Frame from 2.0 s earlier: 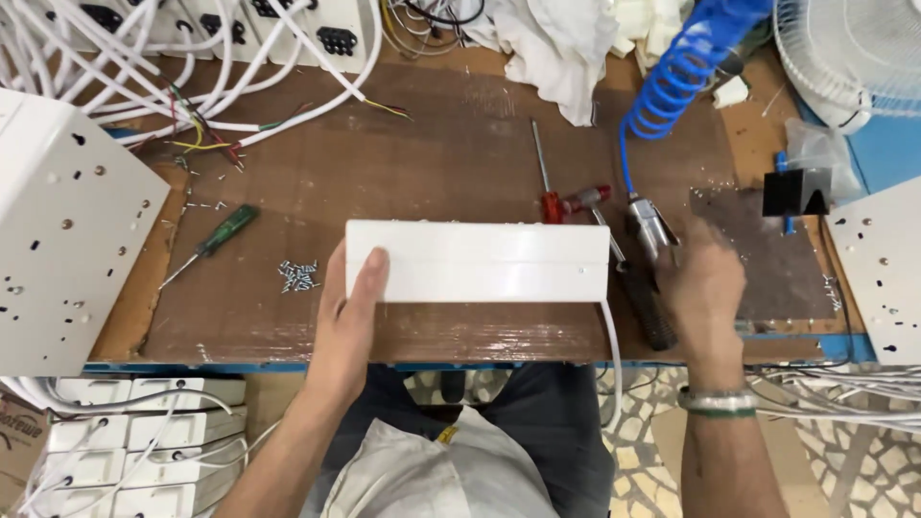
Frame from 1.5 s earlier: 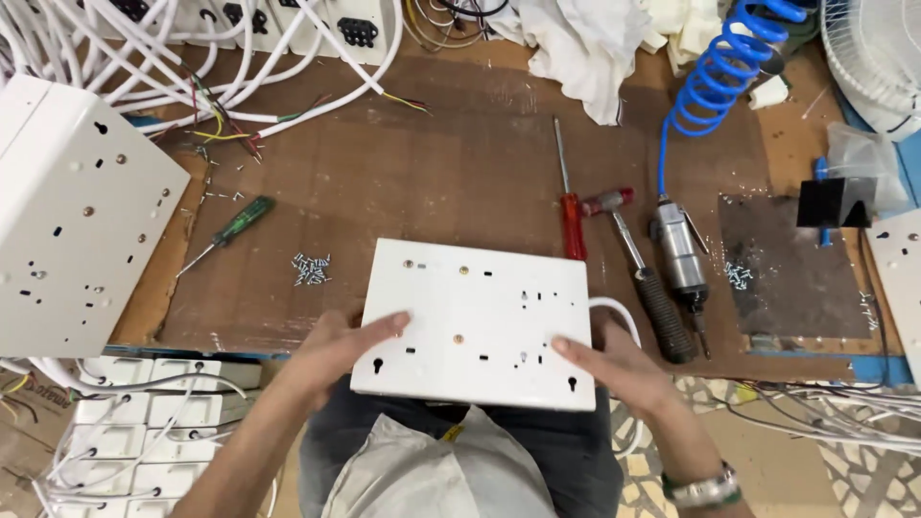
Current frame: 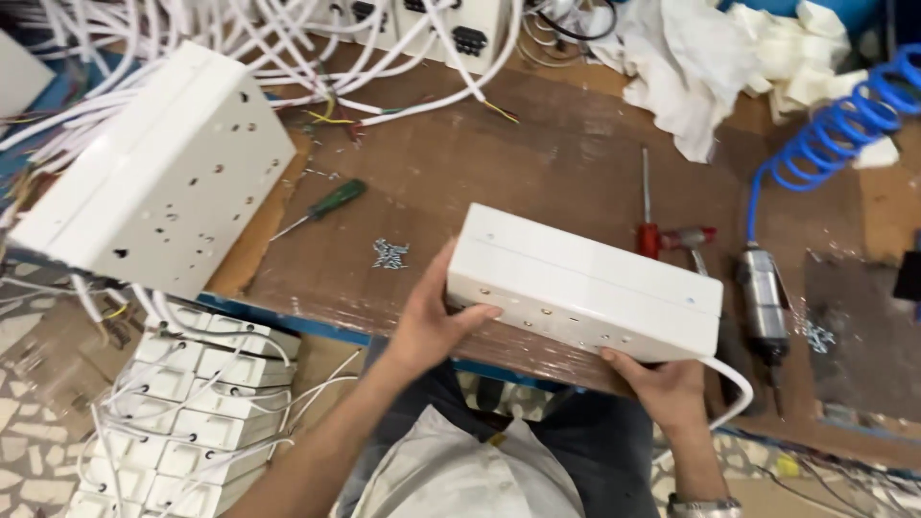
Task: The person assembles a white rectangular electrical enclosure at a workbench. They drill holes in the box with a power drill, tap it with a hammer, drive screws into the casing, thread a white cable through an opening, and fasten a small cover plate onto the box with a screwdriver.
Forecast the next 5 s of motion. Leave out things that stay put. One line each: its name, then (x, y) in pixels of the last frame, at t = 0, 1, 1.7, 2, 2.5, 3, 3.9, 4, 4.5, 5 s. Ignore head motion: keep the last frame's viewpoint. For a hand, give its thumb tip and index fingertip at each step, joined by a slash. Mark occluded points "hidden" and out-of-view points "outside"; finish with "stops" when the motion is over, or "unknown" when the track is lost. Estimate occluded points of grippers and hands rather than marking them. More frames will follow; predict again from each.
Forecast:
white rectangular enclosure with cable: (583, 288) (525, 216) (524, 212) (520, 214) (501, 246) (516, 265) (566, 226) (557, 225) (525, 233) (528, 235)
left hand: (499, 319)/(469, 239) (516, 313)/(491, 254) (574, 348)/(640, 287) (608, 308)/(648, 271) (576, 342)/(619, 308) (578, 349)/(618, 339) (593, 345)/(620, 318) (580, 338)/(606, 320) (527, 341)/(520, 300) (539, 226)/(535, 195)
right hand: (601, 357)/(644, 333) (538, 353)/(607, 311) (550, 379)/(586, 340) (547, 365)/(598, 324) (525, 399)/(547, 362) (648, 305)/(577, 326) (621, 298)/(712, 241) (606, 313)/(717, 235) (535, 310)/(636, 261) (543, 323)/(639, 285)

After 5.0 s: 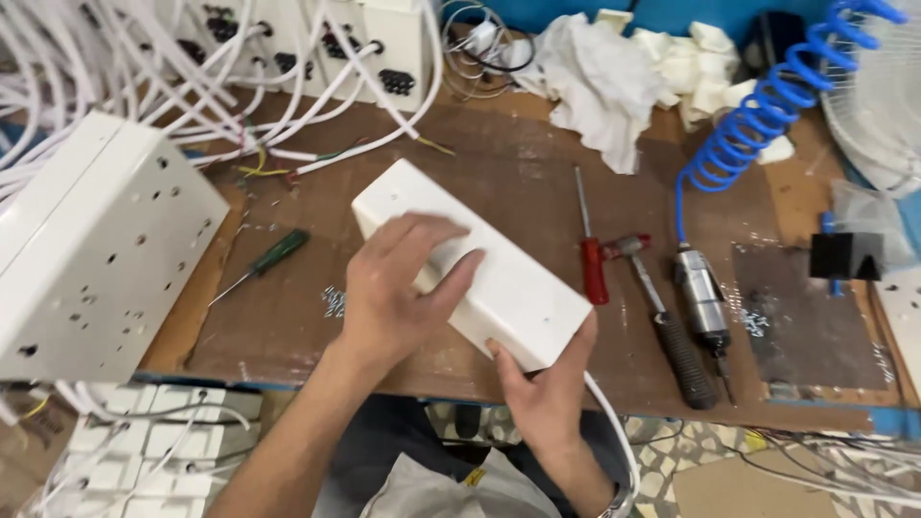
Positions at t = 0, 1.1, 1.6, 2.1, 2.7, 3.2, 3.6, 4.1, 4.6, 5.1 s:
white rectangular enclosure with cable: (472, 266) (451, 272) (460, 288) (452, 276) (437, 255) (430, 250) stops
small white cover plate: hidden hidden hidden (682, 150) (636, 333) (593, 359) (599, 343) (622, 329) (607, 336) (602, 350)
left hand: (474, 263)/(465, 235) (522, 237)/(512, 239) (523, 242)/(519, 240) (513, 237)/(508, 236) (510, 282)/(505, 245) (540, 312)/(521, 260) (523, 293)/(511, 256) stops
right hand: (498, 351)/(583, 301) (682, 270)/(641, 243) (643, 154)/(641, 142) (680, 171)/(675, 175) (669, 344)/(614, 338) (578, 379)/(587, 355) (590, 379)/(605, 334) (611, 368)/(611, 349) (609, 371)/(621, 358) (598, 381)/(608, 352)

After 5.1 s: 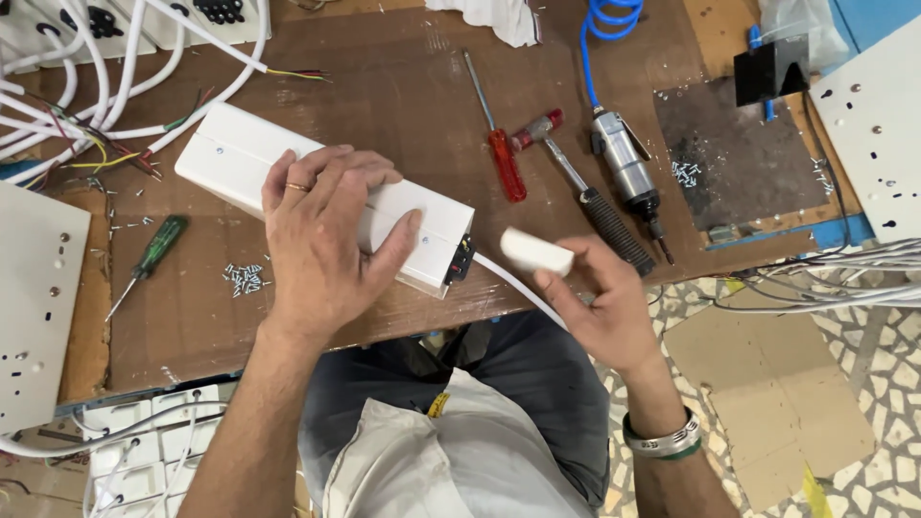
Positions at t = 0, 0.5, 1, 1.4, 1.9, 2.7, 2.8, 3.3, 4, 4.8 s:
white rectangular enclosure with cable: (325, 197) (327, 199) (332, 198) (345, 203) (311, 217) stops
small white cover plate: (537, 252) (462, 264) (469, 257) (495, 261) (322, 392) (275, 412) (277, 413) (335, 403) (429, 411) (287, 386)
red-handled screwdriver: (494, 128) (494, 128) (494, 128) (494, 128) (494, 128) (494, 128) (494, 128) (494, 128) (488, 131) (477, 340)
small silver screw: hidden hidden hidden hidden hidden hidden hidden (329, 336) (439, 348) (273, 315)
left hand: (416, 215)/(390, 180) (416, 215)/(394, 184) (421, 216)/(399, 184) (408, 220)/(384, 186) (321, 422)/(295, 357) (257, 373)/(257, 361) (257, 371)/(258, 359) (328, 361)/(328, 343) (429, 363)/(433, 346) (260, 323)/(280, 316)
right hand: (539, 286)/(543, 253) (480, 278)/(481, 230) (457, 302)/(482, 232) (461, 301)/(484, 237) (362, 406)/(362, 334) (262, 280)/(272, 277) (269, 279)/(279, 275) (343, 345)/(338, 335) (493, 172)/(517, 153) (520, 385)/(516, 336)

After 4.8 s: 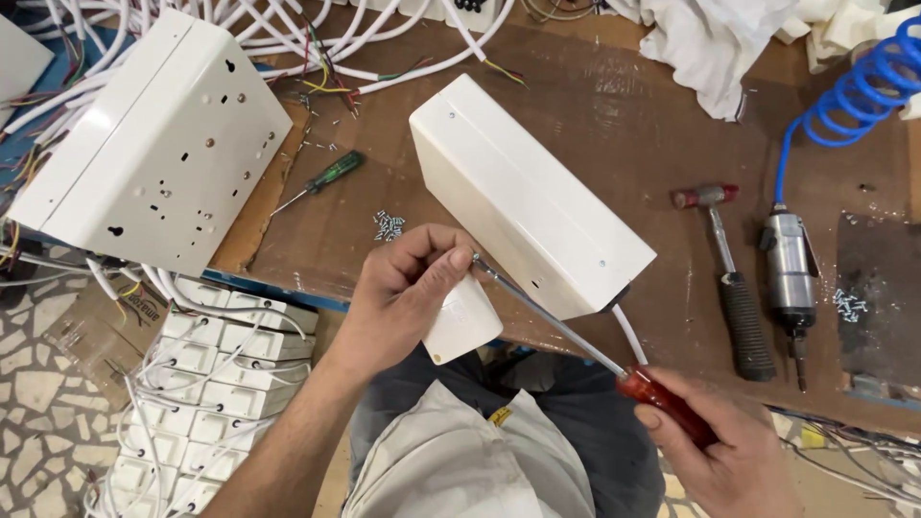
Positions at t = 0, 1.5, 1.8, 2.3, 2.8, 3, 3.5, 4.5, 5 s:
white rectangular enclosure with cable: (527, 199) (527, 199) (527, 199) (527, 199) (527, 199) (527, 199) (511, 177) (536, 175) (529, 171)
small white cover plate: (460, 321) (487, 323) (501, 413) (494, 453) (551, 434) (630, 317) (609, 285) (631, 307) (622, 304)
red-handled screwdriver: (604, 361) (578, 386) (616, 375) (660, 359) (698, 372) (714, 368) (670, 396) (711, 395) (704, 386)
small silver screw: (473, 256) (501, 257) (543, 232) (615, 207) (673, 215) (712, 201) (611, 281) (624, 289) hidden
left hand: (464, 258)/(476, 260) (499, 269)/(507, 254) (511, 376)/(533, 326) (462, 482)/(523, 432) (502, 450)/(575, 396) (604, 347)/(653, 296) (558, 305)/(671, 227) (596, 327)/(714, 242) (610, 333)/(701, 250)
right hand: (639, 421)/(649, 373) (623, 415)/(586, 428) (668, 409)/(624, 411) (720, 408)/(674, 402) (759, 426)/(710, 424) (771, 422)/(722, 413) (716, 450)/(702, 430) (762, 453)/(775, 416) (752, 449)/(768, 402)

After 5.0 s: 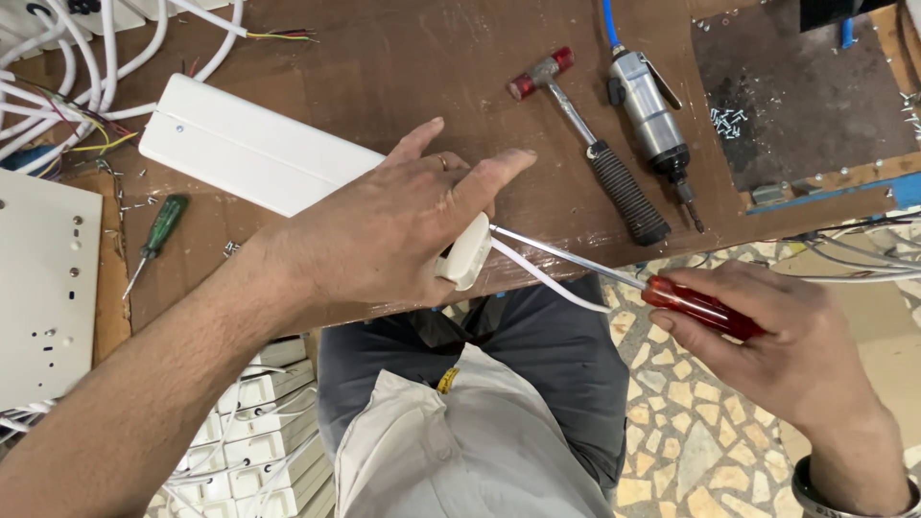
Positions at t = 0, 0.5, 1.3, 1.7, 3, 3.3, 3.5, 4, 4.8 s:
small white cover plate: (468, 252) (463, 242) (449, 229) (444, 243) (443, 238) (441, 240) (441, 242) (437, 239) (440, 232)
red-handled screwdriver: (623, 278) (612, 280) (605, 270) (615, 283) (614, 275) (630, 260) (614, 275) (617, 272) (627, 267)
left hand: (476, 283)/(516, 159) (466, 275)/(510, 149) (477, 283)/(489, 145) (477, 273)/(490, 155) (438, 265)/(486, 149) (449, 269)/(485, 151) (446, 272)/(486, 148) (439, 260)/(483, 147) (443, 261)/(485, 149)
right hand: (672, 330)/(670, 277) (653, 319)/(654, 284) (640, 317)/(660, 270) (645, 316)/(657, 292) (648, 292)/(637, 308) (660, 286)/(691, 265) (649, 288)/(650, 298) (638, 294)/(640, 270) (664, 300)/(674, 282)

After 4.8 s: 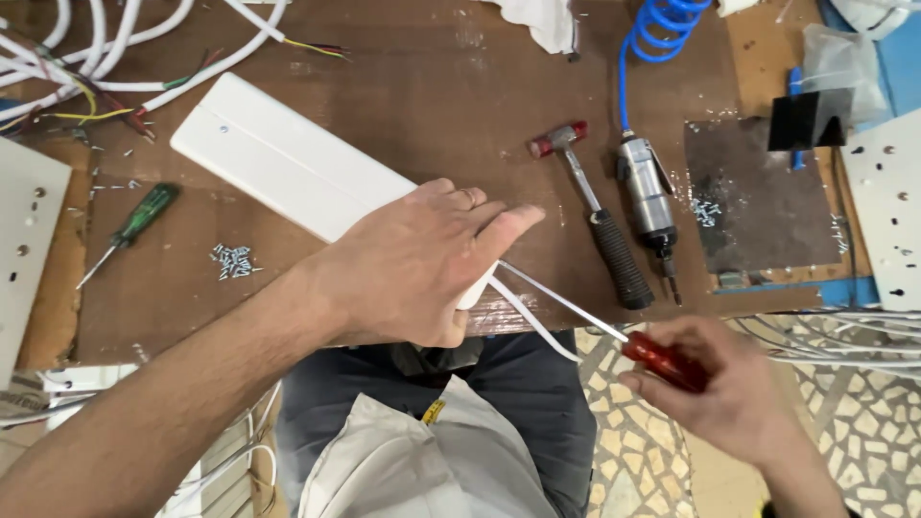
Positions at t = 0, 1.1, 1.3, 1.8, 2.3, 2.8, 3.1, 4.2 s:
small white cover plate: (478, 283) (481, 282) (483, 284) (474, 275) (475, 267) (476, 260) stops
red-handled screwdriver: (610, 331) (617, 319) (616, 325) (668, 320) (682, 265) (571, 252) (602, 280) (573, 317)
left hand: (458, 305)/(525, 210) (463, 302)/(525, 210) (470, 298)/(529, 210) (465, 305)/(510, 216) (534, 370)/(560, 297) (508, 460)/(487, 410) (320, 311)/(316, 297) (308, 310)/(307, 305)
right hand: (641, 366)/(651, 351) (639, 357)/(653, 328) (632, 352)/(635, 348) (683, 365)/(674, 364) (656, 308)/(617, 289) (570, 294)/(544, 243) (616, 298)/(582, 267) (560, 366)/(555, 343)

